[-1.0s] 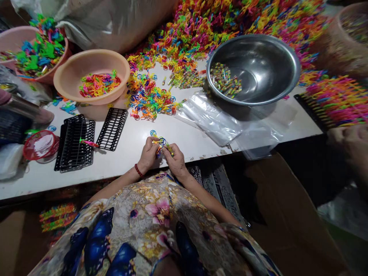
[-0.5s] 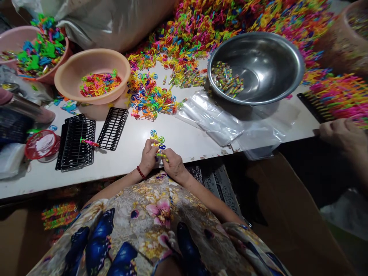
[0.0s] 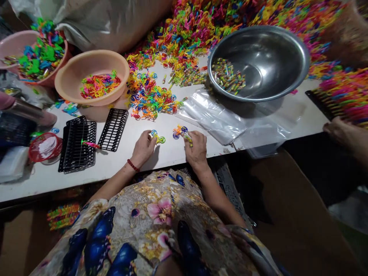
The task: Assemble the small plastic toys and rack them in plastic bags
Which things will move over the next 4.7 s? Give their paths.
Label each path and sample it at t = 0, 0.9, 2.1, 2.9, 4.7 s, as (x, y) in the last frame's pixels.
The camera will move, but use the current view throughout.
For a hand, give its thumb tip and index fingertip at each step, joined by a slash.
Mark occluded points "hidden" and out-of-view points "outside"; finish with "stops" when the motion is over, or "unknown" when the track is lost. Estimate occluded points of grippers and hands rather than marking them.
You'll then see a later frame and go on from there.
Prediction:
green toy bicycle with teal wheel: (158, 137) (156, 142) (163, 148) (164, 145) hidden
left hand: (158, 137)/(154, 133) (157, 138)/(154, 137) (161, 139)/(157, 144) (161, 135)/(159, 141) (123, 134)/(128, 137)
right hand: (185, 139)/(184, 136) (170, 144)/(169, 145) (164, 150)/(164, 151) (165, 149)/(164, 148) unknown

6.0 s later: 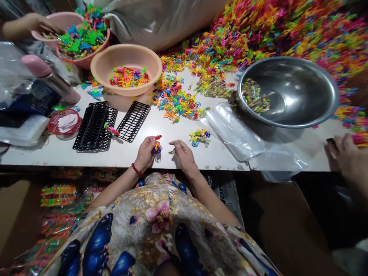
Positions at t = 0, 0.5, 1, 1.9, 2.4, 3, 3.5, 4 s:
orange toy bicycle with red and blue wheels: (157, 146) (163, 148) (165, 149) (170, 151) stops
orange toy bicycle frame: hidden hidden hidden hidden (173, 119) (165, 123) (167, 132) (176, 135)
small striped candy tube: (172, 152) (169, 148) (170, 150) (177, 149) (180, 151) (180, 151) hidden hidden
left hand: (157, 137)/(156, 140) (162, 139)/(161, 144) (165, 141)/(163, 145) (170, 131)/(173, 129) (170, 108)/(168, 112) (163, 117)/(159, 116) (164, 121)/(156, 124) (164, 127)/(159, 128)
right hand: (174, 142)/(170, 145) (170, 148)/(169, 147) (172, 147)/(170, 150) (177, 148)/(175, 146) (187, 116)/(187, 115) (183, 125)/(180, 122) (162, 137)/(167, 130) (171, 134)/(175, 140)

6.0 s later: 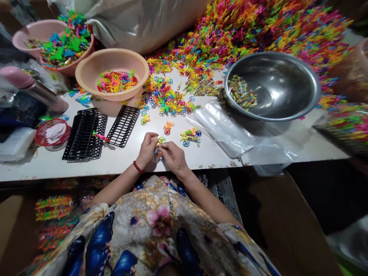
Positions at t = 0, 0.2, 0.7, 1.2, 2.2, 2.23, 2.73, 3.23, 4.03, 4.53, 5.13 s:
orange toy bicycle frame: (168, 128) (168, 128) (169, 128) (165, 128) (153, 134) (153, 134) (148, 132) (150, 129) (152, 124) (157, 127) (156, 127)
toy bicycle with lime and light blue wheels: (159, 145) (160, 146) (174, 137) stops
yellow toy wheel: hidden hidden hidden hidden hidden hidden hidden hidden (168, 119) (166, 126) (164, 127)
left hand: (158, 137)/(157, 137) (160, 138)/(158, 137) (170, 124)/(164, 125) (166, 127)/(162, 124) (156, 126)/(155, 126) (156, 125)/(154, 126) (154, 119)/(154, 122) (163, 130)/(163, 123) (159, 126)/(157, 124) (163, 130)/(161, 128) (161, 128)/(160, 128)
right hand: (160, 148)/(158, 148) (160, 150)/(157, 151) (176, 143)/(174, 140) (170, 143)/(169, 143) (164, 140)/(163, 140) (164, 138)/(163, 139) (142, 118)/(139, 118) (128, 110)/(125, 108) (167, 118)/(168, 116) (165, 127)/(168, 127) (163, 129)/(164, 128)

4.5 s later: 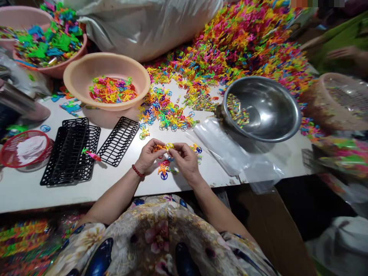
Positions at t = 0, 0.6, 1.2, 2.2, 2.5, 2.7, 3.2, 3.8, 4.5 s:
orange toy bicycle frame: (160, 147) (159, 148) (162, 148) (161, 150) (158, 149) (157, 149) (161, 155) (162, 157) (164, 163)
yellow toy wheel: (170, 147) (168, 147) (168, 149) (168, 151) (165, 148) (165, 148) (167, 155) (168, 155) (169, 162)
left hand: (167, 151)/(163, 147) (166, 150)/(162, 147) (167, 151)/(163, 148) (168, 152)/(164, 150) (166, 151)/(161, 147) (166, 152)/(162, 146) (168, 160)/(167, 153) (168, 160)/(165, 157) (171, 168)/(167, 161)
right hand: (169, 149)/(171, 147) (167, 151)/(167, 148) (169, 149)/(169, 149) (169, 153)/(169, 154) (166, 151)/(164, 150) (169, 151)/(166, 150) (175, 160)/(168, 154) (172, 158)/(168, 157) (174, 166)/(167, 162)

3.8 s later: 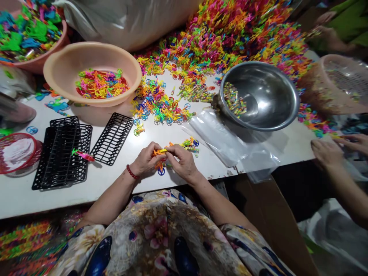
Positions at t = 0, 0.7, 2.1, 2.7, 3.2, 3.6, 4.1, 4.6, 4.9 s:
orange toy bicycle frame: (158, 153) (159, 159) (172, 187) (182, 223) (180, 226) (178, 230) (179, 228) stops
yellow toy wheel: (163, 151) (164, 157) (180, 185) (191, 222) (188, 228) (185, 232) (186, 232) (184, 231) (182, 232)
left hand: (164, 155)/(160, 152) (167, 163)/(163, 157) (179, 198)/(177, 188) (190, 235)/(185, 219) (186, 238)/(180, 223) (182, 238)/(178, 225) (186, 243)/(180, 230) stops
right hand: (168, 153)/(163, 152) (170, 161)/(162, 158) (186, 187)/(179, 179) (197, 224)/(191, 214) (194, 232)/(187, 218) (193, 238)/(189, 229) (193, 233)/(187, 235) (189, 234)/(186, 237) (185, 237)/(188, 244)

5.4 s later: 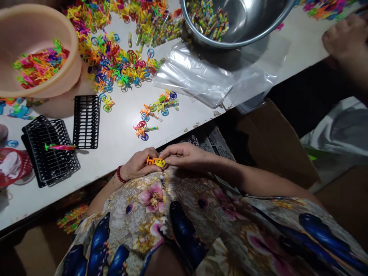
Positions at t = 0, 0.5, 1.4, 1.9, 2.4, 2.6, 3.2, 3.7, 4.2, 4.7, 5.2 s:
orange toy bicycle frame: (151, 161) (134, 132) (122, 118) (127, 123) (132, 129) (133, 131) (134, 127) (138, 129) (143, 126) (136, 125) (141, 117)
yellow toy wheel: (160, 163) (142, 128) (119, 109) (126, 114) (131, 118) (132, 118) (133, 116) (138, 116) hidden hidden hidden
small striped candy tube: hidden hidden hidden (138, 111) (140, 124) (141, 125) (140, 124) (145, 123) (149, 121) (154, 113) hidden
left hand: (161, 171)/(156, 161) (143, 132)/(143, 126) (113, 106)/(119, 113) (120, 109)/(124, 115) (124, 115)/(127, 118) (126, 114)/(129, 119) (129, 112)/(131, 117) (136, 112)/(135, 116) (139, 108)/(137, 111) (130, 104)/(131, 109) (137, 105)/(138, 117)
right hand: (164, 163)/(160, 163) (160, 125)/(155, 125) (159, 54)/(158, 54) (138, 120)/(136, 115) (135, 127)/(134, 124) (137, 126)/(135, 123) (137, 124)/(133, 124) (143, 128)/(133, 132) (146, 120)/(145, 119) (153, 110)/(152, 110) (146, 117)/(142, 118)

